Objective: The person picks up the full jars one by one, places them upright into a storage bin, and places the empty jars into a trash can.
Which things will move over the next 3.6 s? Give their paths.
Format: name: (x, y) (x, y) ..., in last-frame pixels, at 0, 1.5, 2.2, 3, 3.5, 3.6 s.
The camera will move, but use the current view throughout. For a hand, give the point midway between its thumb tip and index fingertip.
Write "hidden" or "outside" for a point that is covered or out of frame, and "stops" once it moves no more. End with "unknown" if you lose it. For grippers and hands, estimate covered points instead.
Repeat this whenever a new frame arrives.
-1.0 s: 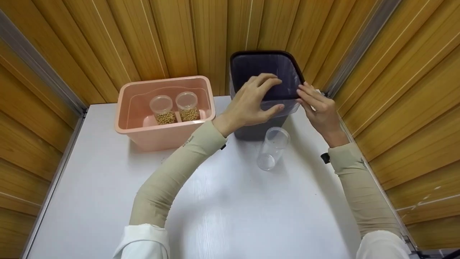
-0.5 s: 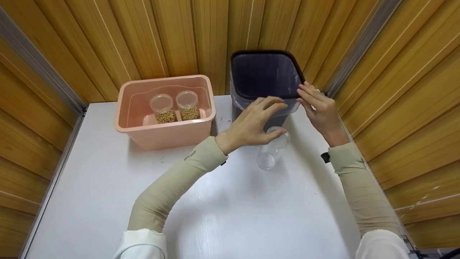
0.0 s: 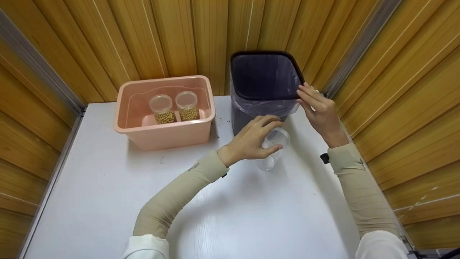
empty clear plastic jar: (272, 149) (273, 149) (275, 149) (277, 139) (279, 118) (280, 114)
left hand: (287, 138) (285, 147) (286, 144) (291, 133) (294, 109) (294, 104)

